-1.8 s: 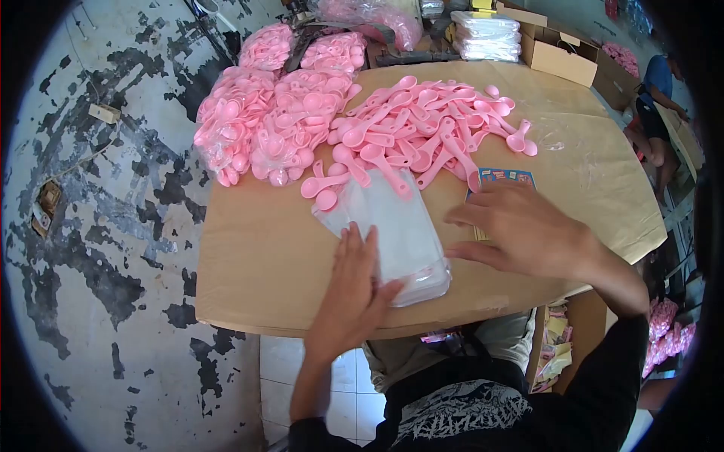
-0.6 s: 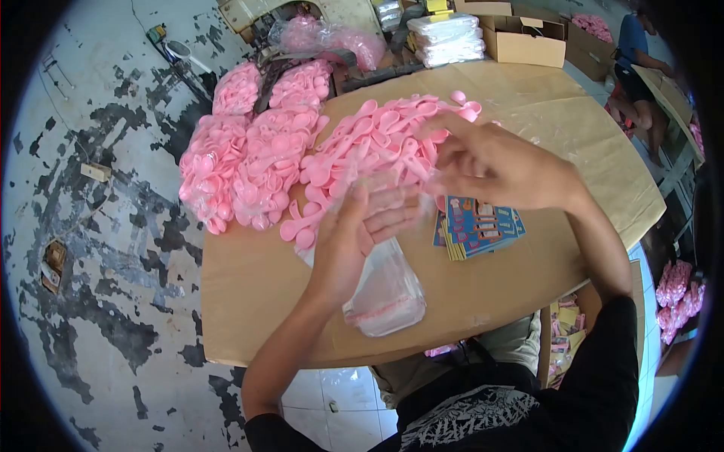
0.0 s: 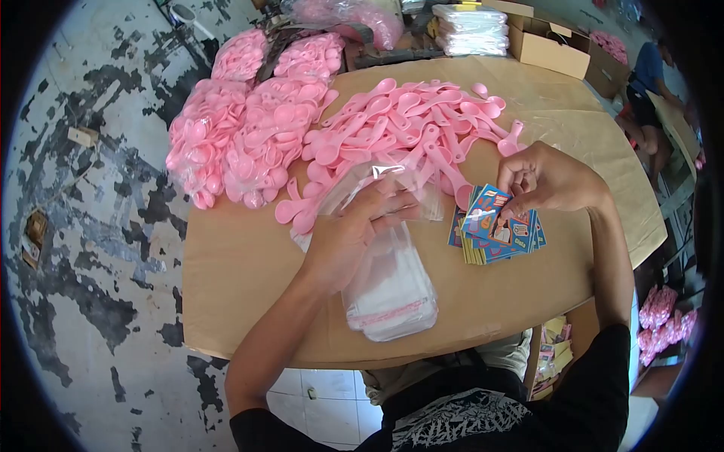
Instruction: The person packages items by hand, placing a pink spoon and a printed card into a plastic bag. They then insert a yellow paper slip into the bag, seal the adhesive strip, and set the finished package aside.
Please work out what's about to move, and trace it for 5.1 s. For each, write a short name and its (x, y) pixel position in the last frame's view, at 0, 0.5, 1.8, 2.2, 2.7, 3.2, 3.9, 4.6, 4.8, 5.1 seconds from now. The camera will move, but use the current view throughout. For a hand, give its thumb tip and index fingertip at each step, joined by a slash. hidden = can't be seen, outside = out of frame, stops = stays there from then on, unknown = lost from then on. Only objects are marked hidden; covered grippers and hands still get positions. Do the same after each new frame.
clear plastic bag: (379, 194) (346, 182) (315, 168) (309, 164) (298, 155) (287, 141) (408, 66) (444, 198) (440, 195) (433, 201)
blue printed card with yellow back: (489, 215) (453, 178) (268, 178) (261, 168) (251, 166) (243, 164) (377, 92) (454, 224) (449, 228) (440, 230)
pink plastic spoon: hidden hidden hidden hidden (347, 151) (390, 72) (434, 67) (433, 178) (433, 188) (426, 194)
left hand: (385, 182)/(397, 171) (362, 171)/(366, 152) (300, 177)/(285, 141) (287, 155)/(278, 128) (247, 144)/(260, 121) (229, 148)/(243, 120) (274, 165)/(321, 127) (467, 204)/(474, 170) (412, 165)/(425, 151) (391, 154)/(406, 142)
right hand: (510, 217)/(501, 195) (466, 178)/(453, 171) (339, 153)/(338, 162) (379, 180)/(372, 161) (374, 112)/(372, 132) (412, 46)/(416, 71) (484, 32)/(470, 20) (454, 93)/(425, 66) (444, 133)/(421, 111) (424, 135)/(407, 118)

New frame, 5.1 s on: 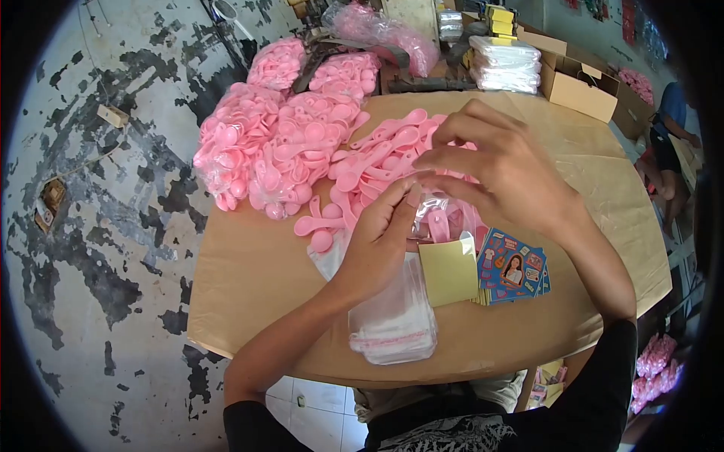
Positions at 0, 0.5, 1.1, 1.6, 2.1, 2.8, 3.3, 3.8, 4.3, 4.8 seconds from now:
clear plastic bag: (447, 243) (449, 259) (450, 241) (470, 264) (477, 276) (473, 284) (491, 274) (495, 303) hidden hidden
blue printed card with yellow back: (449, 271) (451, 286) (451, 265) (467, 298) (479, 297) (469, 296) (489, 285) (491, 318) hidden hidden
pink plastic spoon: (441, 235) (440, 253) (443, 227) (466, 257) (474, 255) (479, 259) (496, 247) (497, 274) hidden hidden
clear plastic bag: (390, 307) (390, 307) (390, 307) (390, 307) (390, 307) (390, 307) (390, 307) (390, 307) (390, 307) (391, 287)
left hand: (414, 193)/(430, 181) (429, 212)/(444, 204) (425, 193)/(442, 189) (455, 227)/(465, 214) (460, 236)/(475, 224) (451, 255)/(465, 257) (468, 267)/(468, 235) (478, 288)/(485, 244) (362, 335)/(343, 293) (377, 343)/(380, 312)
right hand: (448, 180)/(434, 163) (454, 196)/(452, 180) (591, 146)/(581, 137) (485, 263)/(474, 237) (496, 245)/(483, 230) (518, 262)/(501, 263) (532, 246)/(521, 249) (508, 291)/(502, 254) (482, 330)/(488, 308) (427, 296)/(443, 291)

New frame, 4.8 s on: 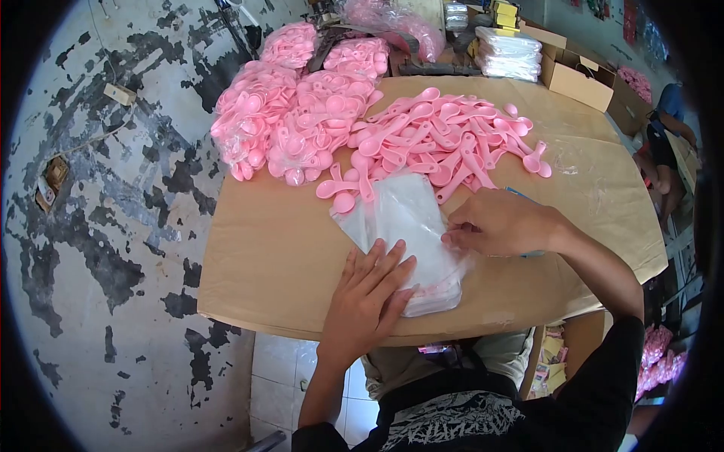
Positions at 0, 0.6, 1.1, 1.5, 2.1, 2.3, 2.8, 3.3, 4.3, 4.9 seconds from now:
clear plastic bag: (421, 235) (511, 253) (429, 147) (390, 158) (392, 174) (402, 178) (389, 150) (387, 149) (400, 155) (371, 147)
blue printed card with yellow back: (537, 223) (537, 223) (522, 202) (506, 161) (457, 175) (438, 162) (416, 149) (354, 151) (374, 152) (340, 140)
pink plastic spoon: hidden hidden hidden hidden hidden hidden hidden hidden (485, 99) (445, 136)
left hand: (406, 294)/(410, 261) (445, 253)/(459, 224) (428, 138)/(439, 133) (408, 150)/(410, 140) (415, 157)/(418, 146) (427, 161)/(433, 153) (392, 141)/(405, 122) (389, 145)/(371, 119) (383, 147)/(386, 127) (322, 121)/(348, 112)
right hand: (455, 241)/(467, 239) (508, 231)/(498, 229) (539, 209)/(542, 201) (513, 171)/(509, 172) (468, 188)/(457, 181) (456, 168)/(448, 169) (436, 157)/(430, 156) (467, 172)/(460, 156) (486, 108)/(481, 103) (485, 116)/(480, 114)

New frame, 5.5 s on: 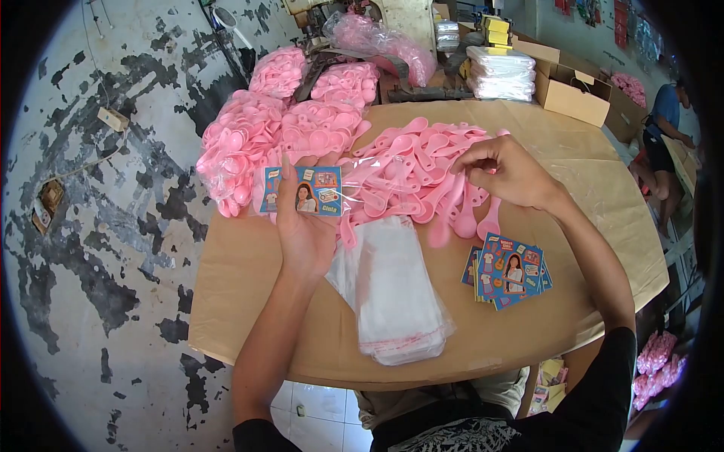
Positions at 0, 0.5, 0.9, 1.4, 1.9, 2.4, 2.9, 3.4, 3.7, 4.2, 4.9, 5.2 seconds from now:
clear plastic bag: (339, 190) (336, 190) (336, 190) (369, 189) (381, 208) (523, 185) (468, 232) (468, 252) (466, 264) (463, 280) (477, 275) (469, 254)
blue printed card with yellow back: (302, 190) (300, 190) (301, 191) (333, 198) (344, 210) (504, 197) (471, 280) (471, 281) (471, 292) (467, 307) (477, 306) (473, 287)
pink plastic spoon: (447, 207) (442, 192) (428, 165) (413, 170) (398, 210) (517, 204) (474, 239) (475, 243) (476, 250) (476, 264) (491, 268) (477, 250)
left hand: (277, 168)/(312, 159) (275, 168)/(312, 157) (275, 168)/(312, 156) (332, 181)/(341, 163) (393, 211)/(374, 180) (417, 227)/(398, 175) (476, 268)/(497, 229) (448, 222)/(456, 207) (440, 218)/(450, 204) (444, 230)/(457, 228) (452, 232)/(470, 227) (434, 211)/(449, 206)
right hand: (471, 176)/(456, 169) (461, 152)/(451, 147) (471, 130)/(465, 134) (465, 142)/(458, 147) (434, 225)/(436, 206) (545, 162)/(556, 164) (482, 178)/(469, 127) (473, 192)/(465, 165) (461, 205)/(453, 188) (462, 221)/(452, 205) (584, 102)/(574, 101) (575, 100)/(562, 85)

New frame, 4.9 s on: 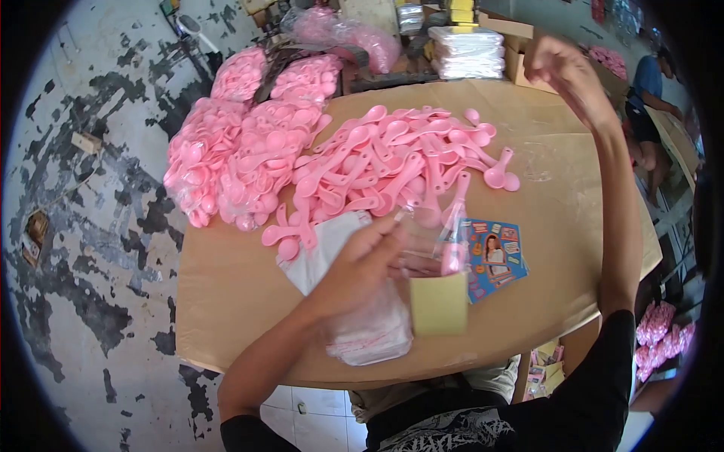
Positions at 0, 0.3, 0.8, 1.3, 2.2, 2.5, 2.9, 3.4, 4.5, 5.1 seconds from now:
clear plastic bag: (437, 271) (427, 248) (391, 195) (383, 234) (402, 248) (399, 252) (399, 258) (399, 243) (562, 331) hidden
blue printed card with yellow back: (439, 304) (434, 283) (395, 237) (387, 256) (404, 260) (399, 266) (399, 270) (399, 256) (568, 339) hidden
pink plastic spoon: (451, 262) (436, 243) (403, 192) (385, 208) (408, 209) (406, 213) (403, 220) (398, 214) (552, 316) hidden
left hand: (403, 228)/(427, 220) (383, 207)/(403, 199) (339, 179)/(356, 156) (354, 191)/(370, 170) (367, 207)/(385, 204) (361, 214)/(383, 213) (353, 218)/(376, 228) (377, 229)/(363, 227) (316, 304)/(321, 256) (341, 326)/(338, 274)
right hand: (549, 71)/(538, 71) (542, 71)/(527, 57) (399, 209)/(396, 199) (402, 208)/(379, 185) (447, 199)/(424, 203) (443, 196)/(425, 205) (434, 201)/(420, 210) (441, 192)/(427, 198) (568, 324)/(556, 314) (426, 305)/(437, 282)

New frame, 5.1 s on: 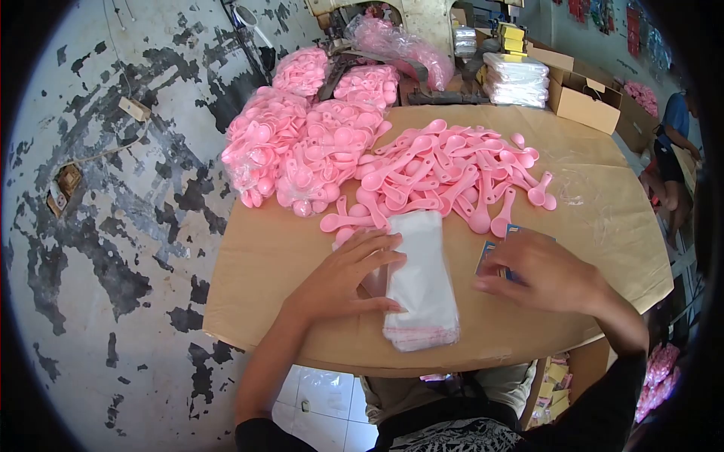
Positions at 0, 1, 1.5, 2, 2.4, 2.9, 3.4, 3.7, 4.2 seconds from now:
clear plastic bag: (420, 278) (464, 263) (465, 187) (419, 184) (400, 176) (377, 177) (421, 185) (428, 187) (409, 184)
blue printed card with yellow back: (520, 249) (520, 249) (520, 249) (524, 206) (492, 193) (489, 204) (450, 203) (418, 188) (381, 192)
left hand: (398, 309)/(401, 261) (394, 308)/(402, 287) (446, 183)/(465, 178) (443, 198)/(442, 185) (435, 189)/(432, 176) (428, 185)/(429, 173) (464, 220)/(459, 190) (380, 167)/(419, 148) (417, 192)/(406, 158)
right hand: (484, 289)/(492, 273) (472, 211)/(467, 211) (545, 251)/(544, 234) (531, 212)/(527, 208) (504, 206)/(493, 201) (499, 215)/(491, 210) (466, 220)/(457, 216) (436, 197)/(434, 204) (526, 174)/(532, 170)

